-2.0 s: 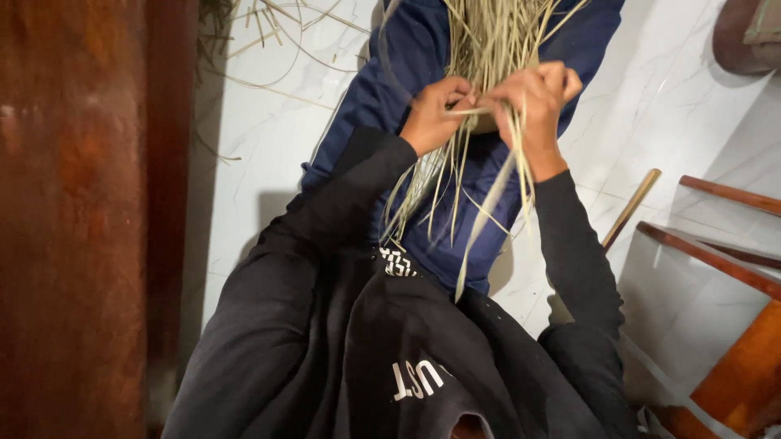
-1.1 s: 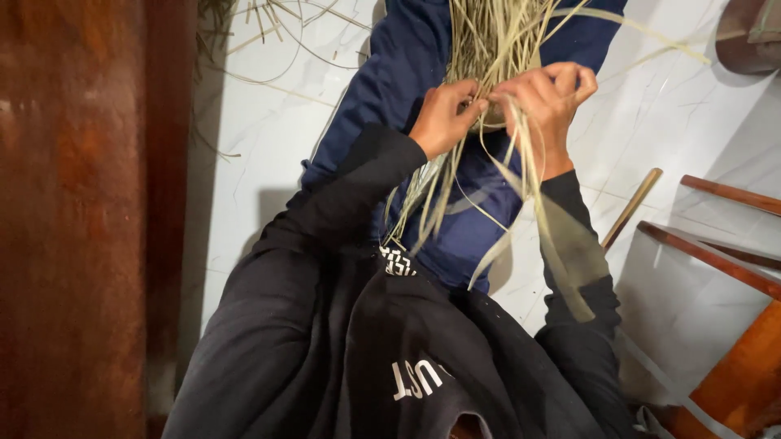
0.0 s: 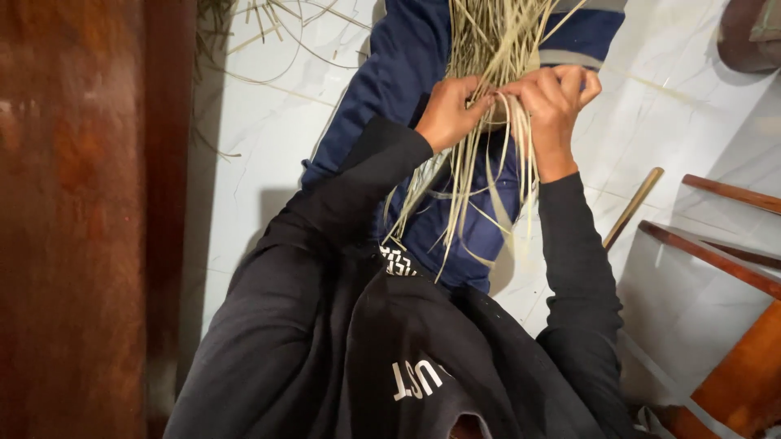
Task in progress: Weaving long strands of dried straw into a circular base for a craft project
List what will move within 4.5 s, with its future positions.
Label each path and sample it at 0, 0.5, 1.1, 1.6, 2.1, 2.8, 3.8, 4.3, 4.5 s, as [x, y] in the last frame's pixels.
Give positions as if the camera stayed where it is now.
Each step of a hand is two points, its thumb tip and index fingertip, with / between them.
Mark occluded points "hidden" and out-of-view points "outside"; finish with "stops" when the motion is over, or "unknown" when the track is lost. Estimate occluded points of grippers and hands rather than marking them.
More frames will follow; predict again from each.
woven straw base with long loose strands: [492, 80] [490, 80] [490, 80] [490, 78] [489, 75] [494, 73] [495, 73] [502, 67] [506, 73]
left hand: [489, 101]/[488, 97] [492, 97]/[491, 94] [494, 96]/[484, 100] [494, 96]/[496, 93] [487, 99]/[493, 84] [486, 89]/[491, 83] [504, 91]/[494, 87] [507, 84]/[497, 84] [484, 75]/[475, 77]
right hand: [491, 91]/[502, 91] [498, 92]/[504, 96] [502, 97]/[506, 94] [506, 97]/[513, 99] [500, 84]/[507, 78] [499, 121]/[503, 133] [508, 89]/[505, 83] [451, 127]/[453, 128] [433, 162]/[433, 148]

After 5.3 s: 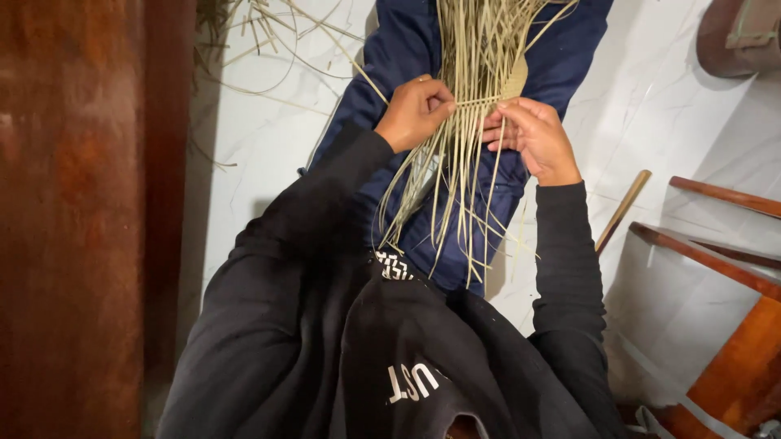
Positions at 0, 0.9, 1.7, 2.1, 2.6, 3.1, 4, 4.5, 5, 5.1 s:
left hand: [448, 107]/[446, 107] [451, 108]/[453, 105] [460, 107]/[463, 104] [458, 104]/[463, 98] [466, 101]/[471, 90] [471, 106]/[473, 101] [474, 103]/[477, 104] [480, 100]/[478, 101] stops
right hand: [503, 106]/[495, 113] [456, 100]/[466, 92] [464, 101]/[473, 97] [463, 104]/[473, 105] [477, 99]/[478, 100] [479, 96]/[484, 84] [486, 106]/[497, 113] [486, 106]/[495, 105] [482, 100]/[495, 99] [486, 100]/[494, 106]

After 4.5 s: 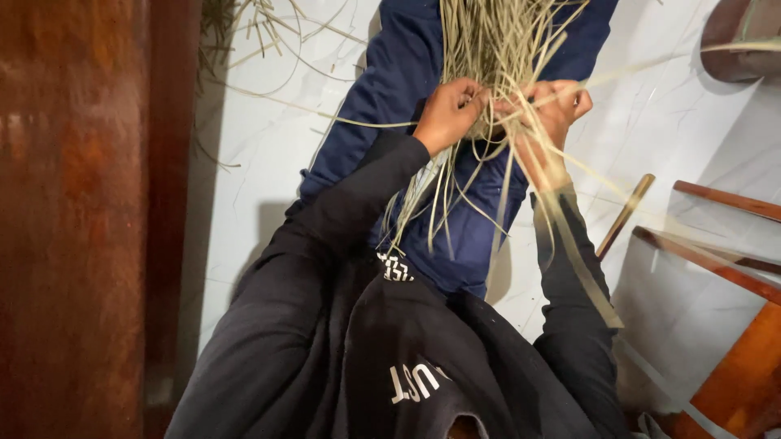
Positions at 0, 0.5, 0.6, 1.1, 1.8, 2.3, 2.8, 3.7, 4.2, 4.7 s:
left hand: [487, 101]/[484, 101] [486, 106]/[486, 103] [488, 105]/[486, 101] [481, 109]/[488, 103] [485, 111]/[491, 101] [486, 109]/[490, 105] [493, 110]/[490, 105] [495, 114]/[493, 103] [490, 101]/[485, 100] [501, 44]/[465, 67]
right hand: [492, 106]/[501, 105] [489, 100]/[502, 99] [493, 101]/[501, 106] [492, 92]/[501, 103] [492, 110]/[506, 107] [493, 104]/[505, 102] [498, 96]/[502, 97] [505, 90]/[505, 95] [497, 128]/[508, 105] [449, 215]/[440, 190]

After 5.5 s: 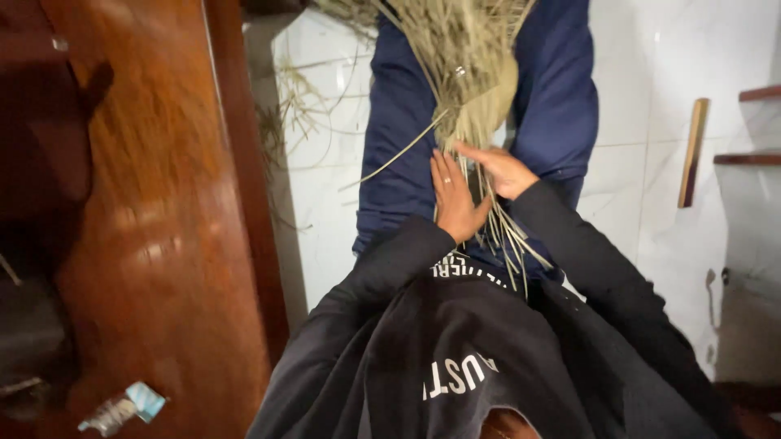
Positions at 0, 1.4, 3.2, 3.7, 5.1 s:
woven straw base with long loose strands: [473, 98] [481, 102] [473, 119] [470, 135] [461, 140]
left hand: [493, 196]/[448, 155] [473, 66]/[473, 60] [473, 137]/[466, 144] [478, 168]/[473, 164] [474, 162]/[466, 155]
right hand: [455, 144]/[461, 143] [444, 179]/[449, 180] unknown

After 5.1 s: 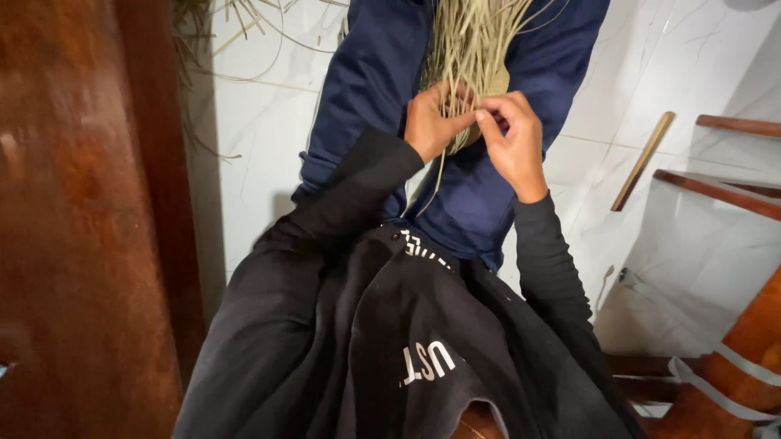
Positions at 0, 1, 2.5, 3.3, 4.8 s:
woven straw base with long loose strands: [471, 79] [455, 88] [458, 103] [462, 100] [449, 95]
left hand: [477, 111]/[468, 99] [463, 123]/[465, 119] [429, 120]/[431, 118] [431, 117]/[432, 116] [437, 111]/[439, 105]
right hand: [481, 112]/[478, 102] [429, 162]/[427, 152] [444, 150]/[437, 146] [539, 139]/[541, 123] [440, 108]/[444, 102]

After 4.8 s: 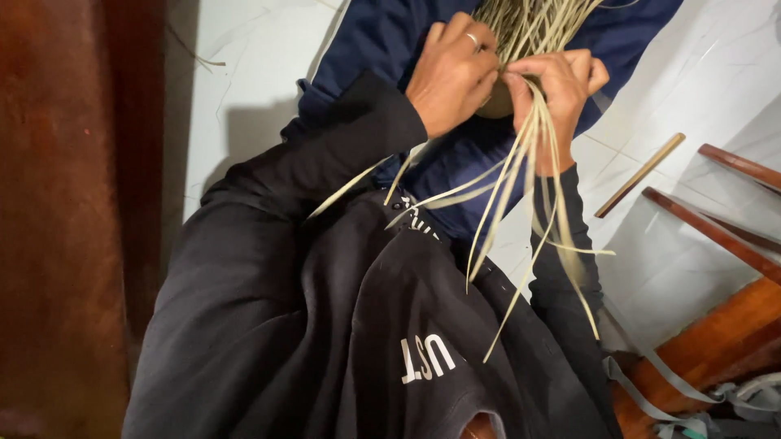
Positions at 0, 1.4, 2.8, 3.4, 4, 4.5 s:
left hand: [493, 74]/[499, 68] [500, 84]/[509, 57] [493, 80]/[494, 76] [494, 82]/[496, 75] [499, 81]/[505, 68] [502, 75]/[503, 67]
right hand: [499, 72]/[507, 66] [508, 60]/[517, 70] [505, 67]/[506, 71] [505, 72]/[515, 69] [504, 68]/[514, 62] [517, 73]/[517, 74]

